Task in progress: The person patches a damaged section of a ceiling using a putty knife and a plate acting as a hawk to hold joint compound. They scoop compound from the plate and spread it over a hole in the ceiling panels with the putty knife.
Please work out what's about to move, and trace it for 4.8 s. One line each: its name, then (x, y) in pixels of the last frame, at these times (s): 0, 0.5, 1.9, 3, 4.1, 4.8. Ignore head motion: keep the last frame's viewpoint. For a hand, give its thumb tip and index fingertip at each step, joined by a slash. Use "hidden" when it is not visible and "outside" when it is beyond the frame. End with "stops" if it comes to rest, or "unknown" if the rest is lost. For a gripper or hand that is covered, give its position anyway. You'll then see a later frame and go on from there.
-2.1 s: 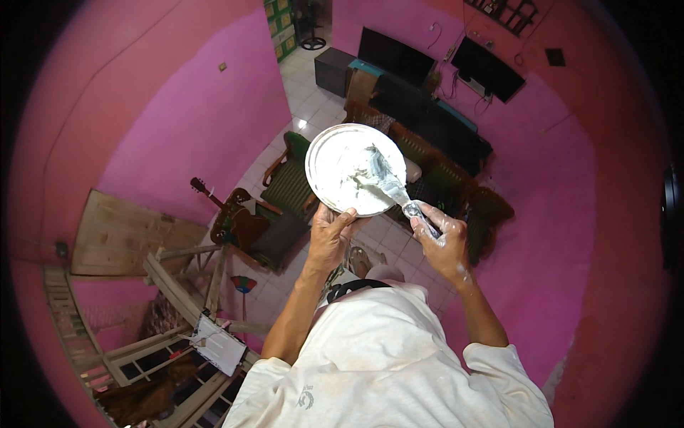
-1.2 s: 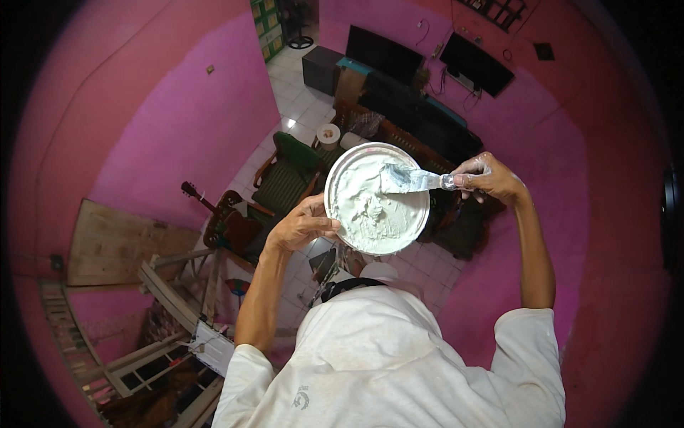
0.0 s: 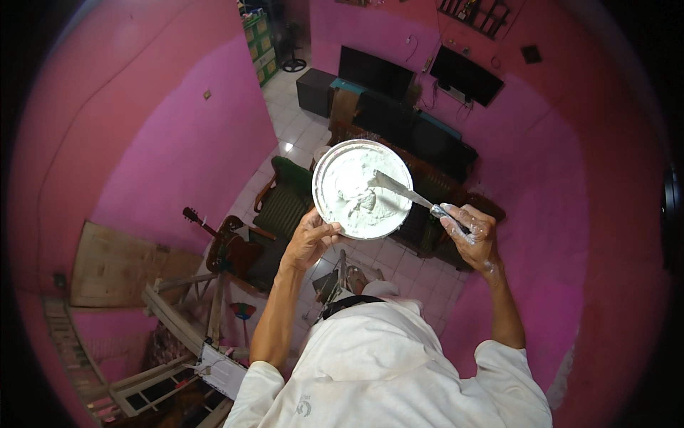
round white plate of joint compound: (362, 189) (366, 183) (371, 158) (374, 158) (369, 160) (374, 173)
metal putty knife: (418, 199) (422, 200) (423, 203) (427, 189) (404, 184) (393, 181)
left hand: (339, 225)/(341, 202) (341, 218)/(343, 198) (344, 192)/(350, 172) (348, 190)/(355, 166) (350, 190)/(356, 171) (347, 198)/(356, 177)
right hand: (444, 221)/(444, 208) (439, 222)/(442, 209) (434, 229)/(426, 227) (442, 211)/(439, 201) (418, 201)/(419, 198) (403, 199)/(405, 191)

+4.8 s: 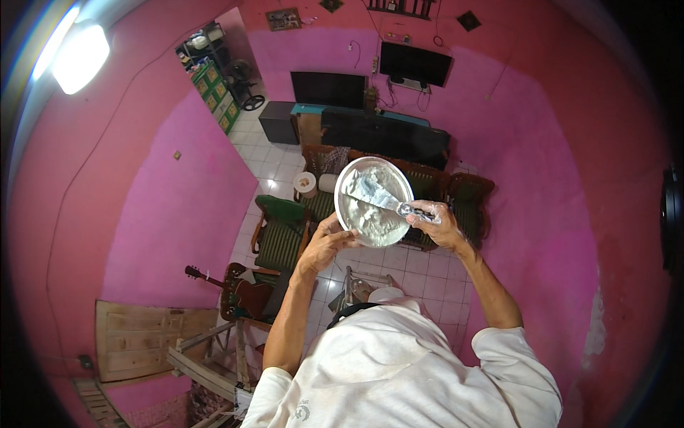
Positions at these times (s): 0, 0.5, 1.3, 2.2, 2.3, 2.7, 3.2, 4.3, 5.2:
round white plate of joint compound: (374, 202) (390, 164) hidden outside outside outside hidden outside outside
metal putty knife: (393, 204) (415, 164) hidden hidden hidden hidden hidden hidden hidden
left hand: (357, 233)/(358, 210) (362, 188)/(371, 173) unknown
right hand: (408, 219)/(407, 209) (431, 194)/(423, 188) unknown

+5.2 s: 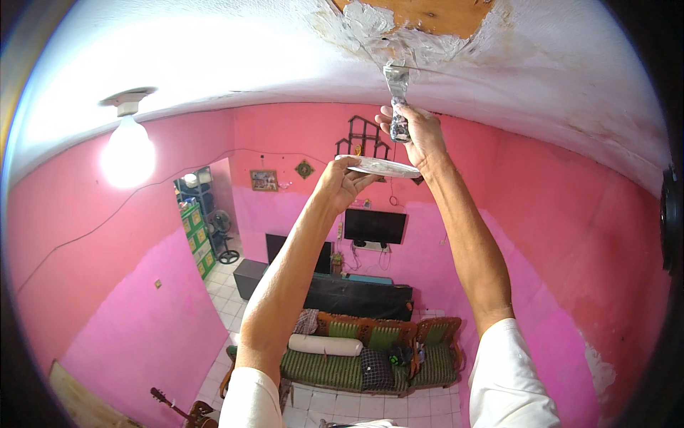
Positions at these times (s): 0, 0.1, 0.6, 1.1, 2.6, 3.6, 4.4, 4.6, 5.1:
round white plate of joint compound: (378, 167) (378, 166) (384, 169) (397, 145) (395, 128) (339, 228) (297, 263) (294, 270) (288, 282)
metal putty knife: (399, 98) (398, 97) (401, 95) (399, 25) (410, 71) (419, 129) (406, 121) (391, 116) (380, 97)
left hand: (355, 158)/(365, 161) (354, 157)/(365, 161) (361, 160)/(368, 161) (362, 131)/(375, 137) (357, 112)/(373, 120) (310, 239)/(318, 228) (271, 277)/(279, 269) (269, 284)/(276, 276) (264, 299)/(271, 289)
right hand: (399, 103)/(391, 105) (398, 101)/(391, 103) (402, 97)/(390, 100) (413, 15)/(405, 19) (424, 68)/(411, 74) (422, 139)/(413, 142) (407, 127)/(398, 128) (391, 119)/(385, 122) (378, 100)/(367, 106)

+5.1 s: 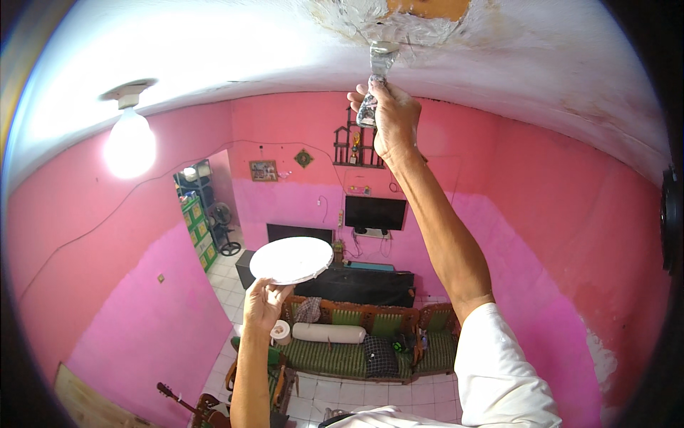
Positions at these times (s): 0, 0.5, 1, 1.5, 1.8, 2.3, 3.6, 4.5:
round white plate of joint compound: (292, 261) (287, 273) (286, 295) (288, 300) (284, 303) (277, 307) (282, 308) (293, 304)
metal putty knife: (377, 78) (363, 79) (353, 287) (347, 311) (345, 313) (361, 310) (348, 322) (353, 328)
left hand: (269, 278)/(275, 269) (263, 293)/(269, 286) (275, 319)/(274, 305) (280, 320)/(279, 311) (278, 322)/(274, 314) (273, 331)/(267, 322) (279, 331)/(276, 323) (293, 323)/(289, 316)
right hand: (375, 81)/(365, 87) (359, 98)/(349, 98) (368, 306)/(365, 291) (362, 324)/(355, 314) (363, 322)/(355, 314) (370, 321)/(367, 312) (356, 331)/(353, 326) (369, 339)/(362, 329)

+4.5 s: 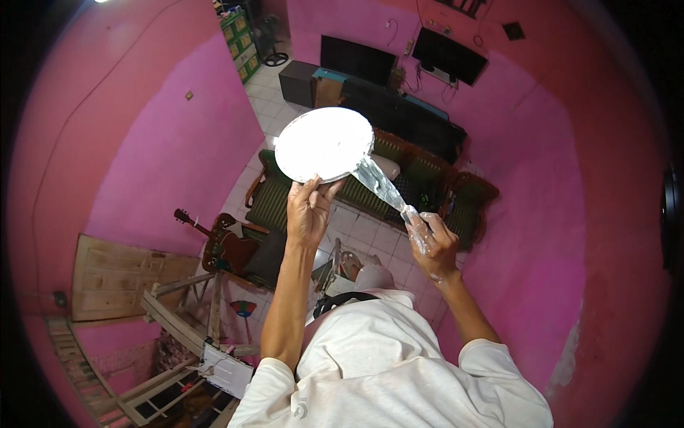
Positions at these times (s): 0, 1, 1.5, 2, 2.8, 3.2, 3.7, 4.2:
round white plate of joint compound: (324, 146) (307, 151) (316, 152) (306, 150) (301, 156) (298, 159) (314, 156) (302, 174)
metal putty knife: (399, 204) (404, 201) (388, 183) (412, 174) outside hidden hidden hidden
left hand: (316, 176)/(314, 162) (298, 187)/(296, 169) (300, 192)/(300, 172) (293, 192)/(291, 171) (288, 198)/(283, 177) (290, 198)/(283, 179) (303, 196)/(296, 177) (294, 213)/(285, 193)
right hand: (412, 228)/(411, 213) (411, 223)/(405, 213) (402, 209)/(403, 191) (420, 195)/(418, 185) (540, 3)/(528, 1) unknown

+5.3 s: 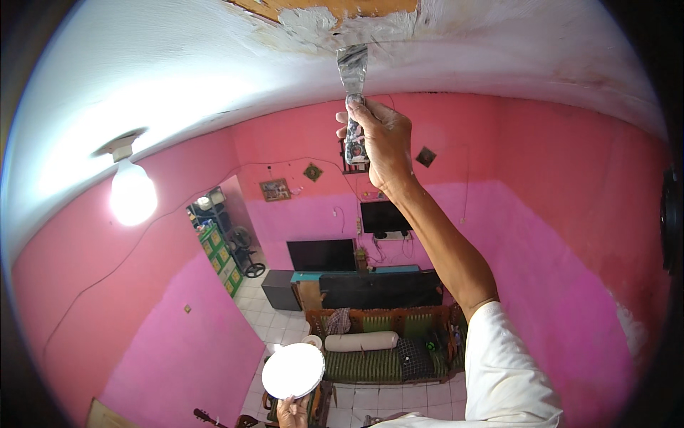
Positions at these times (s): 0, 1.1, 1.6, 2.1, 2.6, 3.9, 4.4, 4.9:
round white plate of joint compound: (293, 371) (275, 394) (278, 387) (277, 383) (271, 385) (270, 391) (264, 399) (267, 394)
metal putty knife: (354, 96) (215, 242) (373, 358) (331, 209) (313, 110) (231, 143) (244, 127) (277, 276)
left hand: (294, 396)/(288, 384) (279, 420)/(272, 406) (282, 415)/(277, 401) (280, 414)/(272, 398) (275, 415)/(267, 401) (278, 418)/(269, 405) (276, 427)/(267, 413) (275, 422)/(268, 409)
right hand: (350, 102)/(345, 105) (232, 281)/(228, 260) (368, 362)/(369, 363) (331, 224)/(326, 229) (310, 118)/(302, 124) (245, 170)/(251, 147) (232, 159)/(241, 135) (283, 294)/(275, 288)

